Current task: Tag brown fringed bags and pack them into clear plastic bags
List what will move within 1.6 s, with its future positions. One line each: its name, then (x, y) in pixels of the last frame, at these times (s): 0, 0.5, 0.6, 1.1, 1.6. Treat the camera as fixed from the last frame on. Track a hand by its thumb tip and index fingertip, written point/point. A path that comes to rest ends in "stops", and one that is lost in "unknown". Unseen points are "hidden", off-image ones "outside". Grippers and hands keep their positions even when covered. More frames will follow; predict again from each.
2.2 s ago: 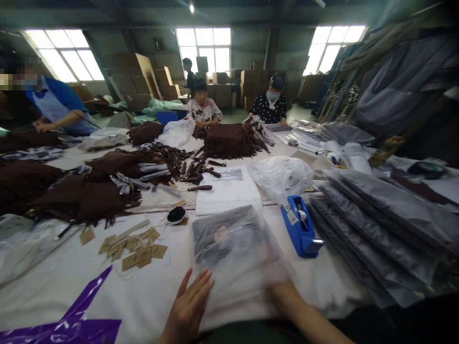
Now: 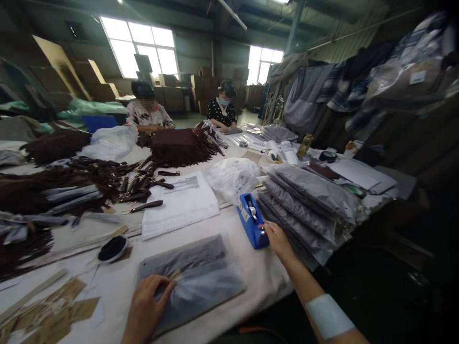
piece of clear tape: (263, 227) (269, 231) (262, 226) (251, 252) (197, 265)
right hand: (268, 224)/(262, 228) (273, 230)/(270, 227) (269, 227)/(267, 219) (251, 251)/(255, 230) (202, 265)/(190, 241)

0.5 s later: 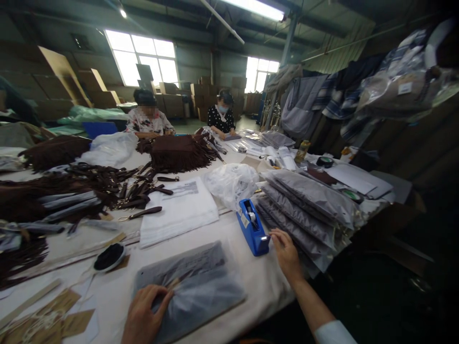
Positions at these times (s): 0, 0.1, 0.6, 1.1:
piece of clear tape: (268, 236) (260, 231) (250, 258) (195, 273)
right hand: (272, 235)/(268, 232) (267, 232)/(266, 223) (250, 257)/(253, 235) (201, 272)/(189, 248)

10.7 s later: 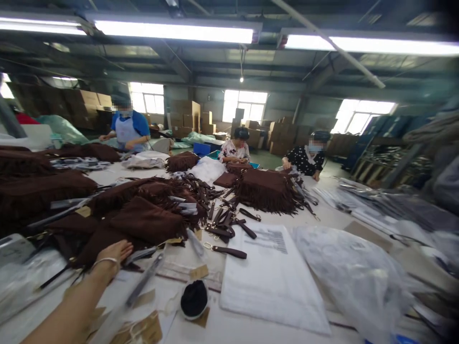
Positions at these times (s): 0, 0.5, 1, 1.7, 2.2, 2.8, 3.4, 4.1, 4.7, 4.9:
brown fringed bag with tag: (133, 227) (160, 231) (232, 240) outside outside outside outside outside outside outside

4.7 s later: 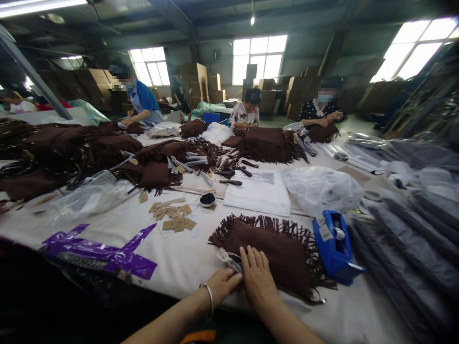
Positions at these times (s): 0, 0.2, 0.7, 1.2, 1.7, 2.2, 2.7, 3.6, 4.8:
brown fringed bag with tag: (268, 256) (264, 252) (258, 258) (261, 257) (259, 255) (258, 253) (258, 254) (259, 252) (262, 252)
left hand: (243, 276)/(242, 286) (225, 261)/(233, 273) (223, 229)/(238, 234) (225, 238)/(227, 228) (238, 257)/(242, 240) (236, 254)/(242, 237) (236, 254)/(243, 238) (234, 241)/(236, 231) (238, 239)/(241, 232)
right hand: (248, 273)/(242, 250) (251, 262)/(241, 245) (253, 269)/(238, 253) (241, 277)/(231, 258) (248, 228)/(245, 230) (241, 225)/(240, 228) (241, 227)/(238, 226) (242, 226)/(240, 228) (317, 267)/(315, 277)

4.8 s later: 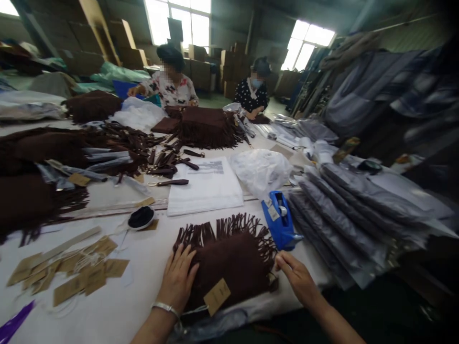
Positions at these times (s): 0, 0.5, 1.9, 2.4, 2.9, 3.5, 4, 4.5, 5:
brown fringed bag with tag: (226, 269) (226, 266) (218, 271) (217, 270) (216, 257) (220, 276) (218, 271) (216, 253) hidden
left hand: (196, 265)/(198, 252) (249, 297)/(261, 273) (164, 262)/(162, 257) (190, 232)/(199, 240) (208, 223)/(219, 230) (223, 303)/(232, 287) (140, 220)/(142, 221) (199, 194)/(197, 192) (196, 194)/(196, 198)
right hand: (278, 262)/(278, 272) (295, 290)/(283, 280) (238, 286)/(231, 257) (245, 222)/(238, 235) (227, 221)/(219, 223) (243, 257)/(232, 245) (222, 281)/(212, 261) (219, 266)/(211, 257) unknown

